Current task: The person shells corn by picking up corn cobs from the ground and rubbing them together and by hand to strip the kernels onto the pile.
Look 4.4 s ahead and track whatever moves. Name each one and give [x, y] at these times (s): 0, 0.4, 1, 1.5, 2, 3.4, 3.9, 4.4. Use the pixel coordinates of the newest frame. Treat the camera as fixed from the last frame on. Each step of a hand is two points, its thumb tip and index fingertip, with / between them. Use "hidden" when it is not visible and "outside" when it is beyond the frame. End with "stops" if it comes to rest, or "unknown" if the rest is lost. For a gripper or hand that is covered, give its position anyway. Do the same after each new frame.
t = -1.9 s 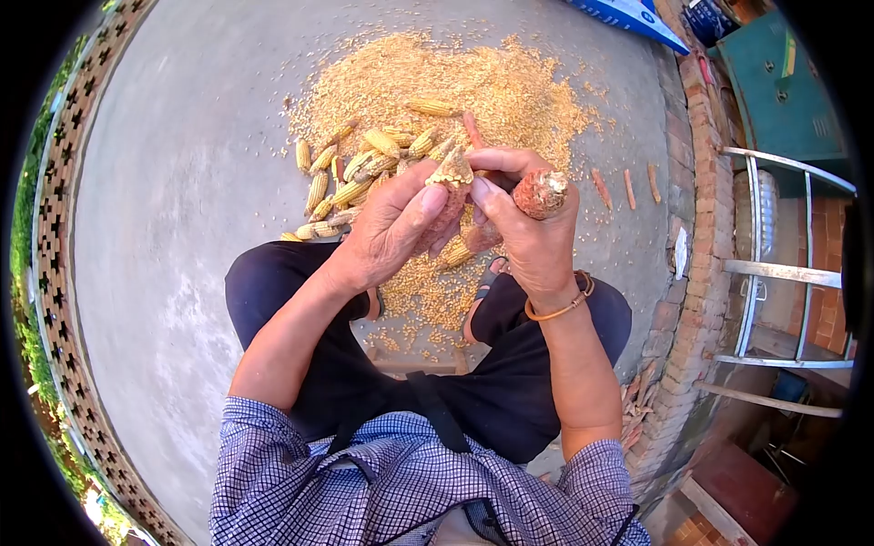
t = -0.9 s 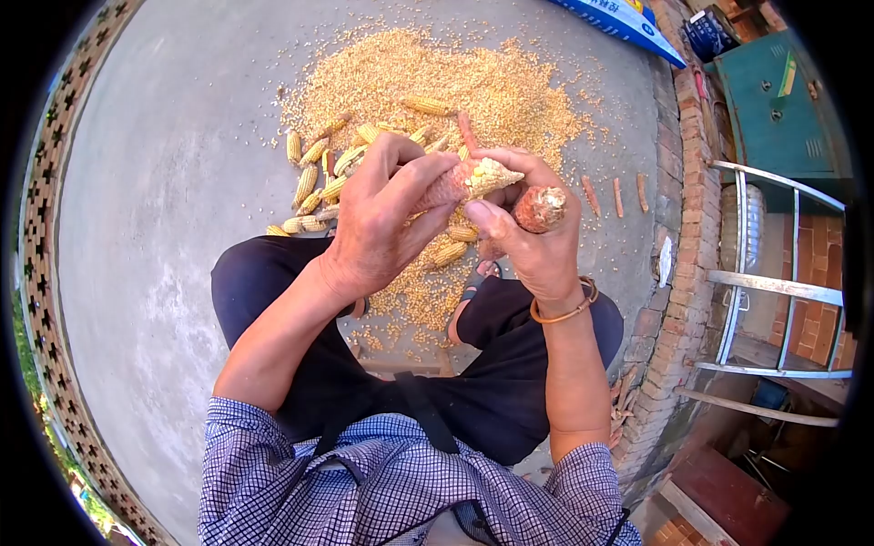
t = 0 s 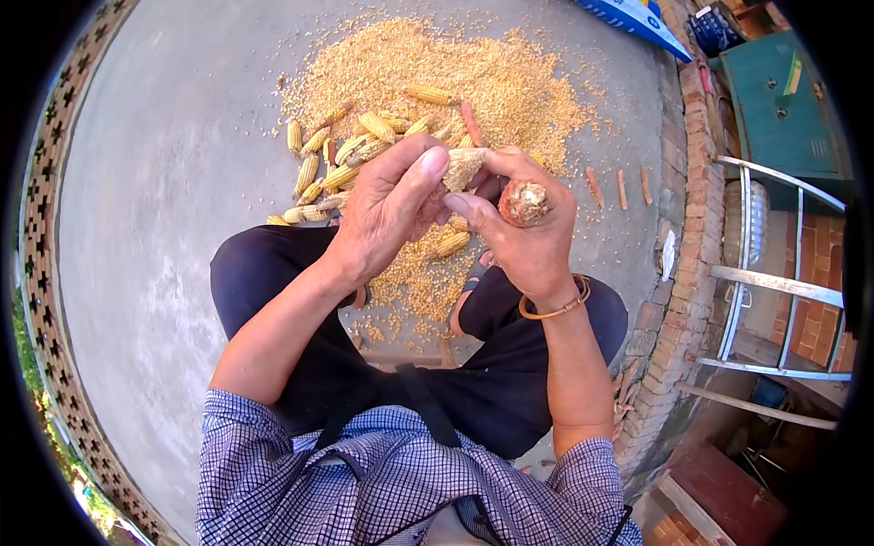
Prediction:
bare red corn cob: [516, 213] [508, 213] [510, 207] [525, 202] [639, 356] hidden hidden [554, 205]
short yellow ear of corn: hidden hidden hidden hidden [535, 218] [564, 175] [588, 173] [577, 162]
left hand: [432, 147]/[455, 177] [418, 143]/[451, 162] [428, 143]/[462, 150] [449, 159]/[468, 162] [426, 171]/[418, 166] [445, 225]/[461, 182] [447, 229]/[462, 187] [447, 236]/[467, 193]
right hand: [449, 206]/[465, 159] [449, 198]/[454, 154] [459, 188]/[457, 156] [478, 170]/[478, 148] [639, 338]/[646, 339] [511, 218]/[524, 199] [548, 218]/[561, 209] [547, 204]/[547, 200]

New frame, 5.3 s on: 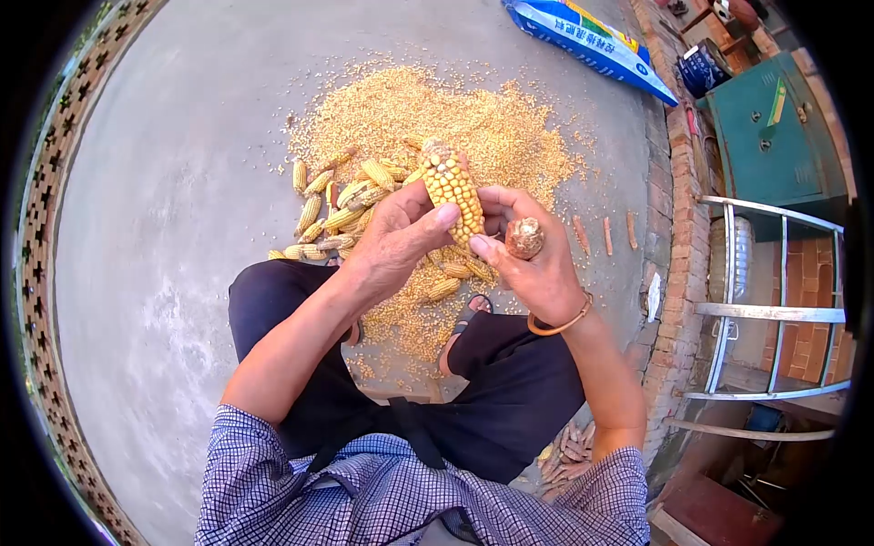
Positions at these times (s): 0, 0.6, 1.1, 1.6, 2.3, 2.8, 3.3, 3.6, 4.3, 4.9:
bare red corn cob: [522, 240] [513, 231] [515, 226] [518, 228] [521, 230] [540, 227] [528, 232] [529, 235] [528, 240] [518, 243]
short yellow ear of corn: [452, 195] [428, 205] [429, 208] [433, 221] [445, 239] [442, 241] [437, 245] [433, 244] [429, 237] [438, 242]
left hand: [452, 203]/[468, 184] [403, 178]/[473, 168] [416, 195]/[460, 201] [417, 184]/[474, 210] [442, 193]/[479, 223] [461, 237]/[485, 236] [459, 255]/[490, 245] [452, 238]/[486, 250] [419, 191]/[476, 229] [434, 199]/[469, 227]
right hand: [475, 242]/[480, 194] [504, 180]/[499, 173] [507, 181]/[496, 167] [506, 186]/[495, 168] [479, 209]/[480, 188] [552, 172]/[528, 170] [510, 191]/[496, 187] [508, 198]/[494, 190] [482, 225]/[482, 199] [477, 227]/[483, 200]

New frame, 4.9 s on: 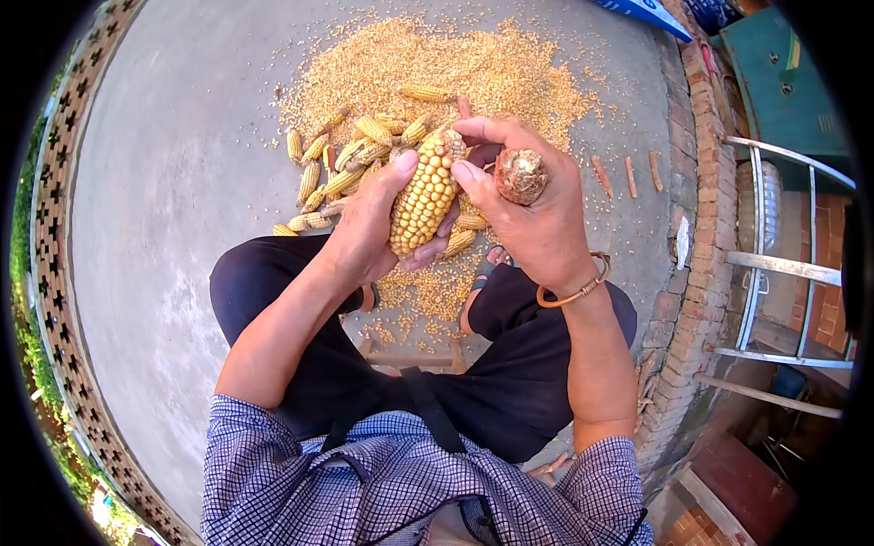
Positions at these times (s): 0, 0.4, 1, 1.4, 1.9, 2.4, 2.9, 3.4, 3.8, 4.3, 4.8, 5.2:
bare red corn cob: [515, 188] [519, 180] [512, 190] [504, 195] [500, 207] [510, 196] [553, 192] [636, 427] [662, 286] [530, 240] [527, 234] [526, 230]
short yellow ear of corn: [426, 195] [424, 191] [416, 198] [418, 187] [418, 171] [415, 190] [405, 195] [408, 208] [441, 196] [428, 195] [441, 190] [443, 193]
left hand: [404, 145]/[456, 174] [400, 142]/[460, 170] [393, 144]/[454, 166] [409, 162]/[430, 143] [427, 174]/[421, 140] [386, 138]/[439, 152] [376, 135]/[449, 155] [384, 171]/[450, 162] [467, 226]/[469, 151] [455, 222]/[451, 155] [456, 213]/[452, 146] [464, 215]/[459, 151]
right hand: [459, 172]/[462, 137] [473, 159]/[459, 130] [449, 171]/[451, 139] [442, 176]/[449, 153] [448, 176]/[457, 161] [473, 157]/[470, 148] [542, 136]/[534, 128] [633, 411]/[639, 411] [609, 237]/[623, 229] [471, 200]/[482, 186] [484, 195]/[490, 184] [483, 197]/[491, 183]

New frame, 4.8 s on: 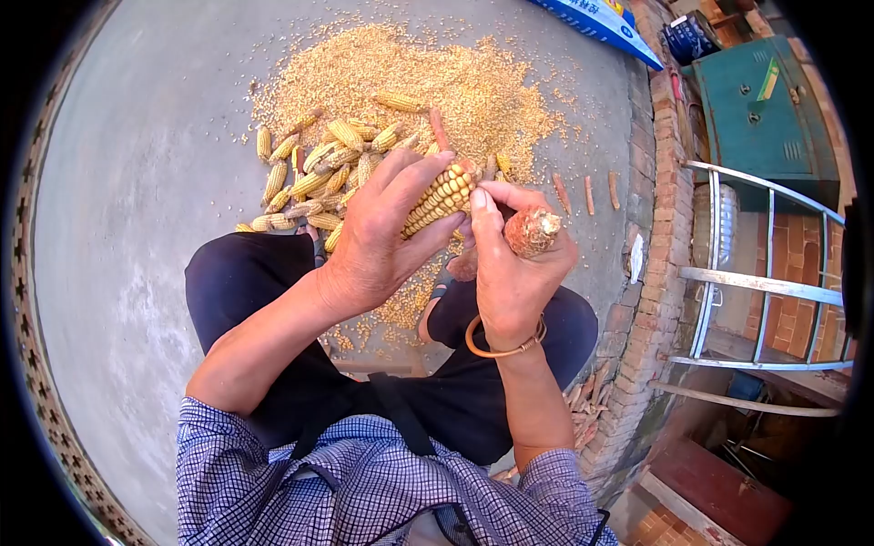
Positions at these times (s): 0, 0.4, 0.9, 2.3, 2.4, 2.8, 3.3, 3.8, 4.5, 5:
bare red corn cob: [513, 242] [511, 238] [510, 235] [503, 224] [501, 224] [562, 231] [611, 450] [685, 344] [495, 202] [501, 200]
short yellow ear of corn: [436, 197] [436, 199] [436, 199] [434, 194] [433, 195] [433, 205] [427, 207] [427, 215] [416, 195] [429, 187]
left hand: [445, 219]/[450, 156] [453, 221]/[456, 162] [451, 218]/[454, 162] [451, 208]/[443, 163] [452, 210]/[443, 166] [450, 191]/[457, 173] [421, 150]/[474, 164] [414, 154]/[479, 175] [419, 184]/[442, 149] [447, 217]/[442, 151]
right hand: [475, 204]/[482, 194] [473, 205]/[482, 193] [475, 189]/[478, 192] [473, 180]/[474, 178] [472, 181]/[473, 179] [571, 172]/[573, 172] [621, 428]/[627, 427] [684, 315]/[685, 314] [468, 160]/[464, 150] [462, 167]/[467, 142]

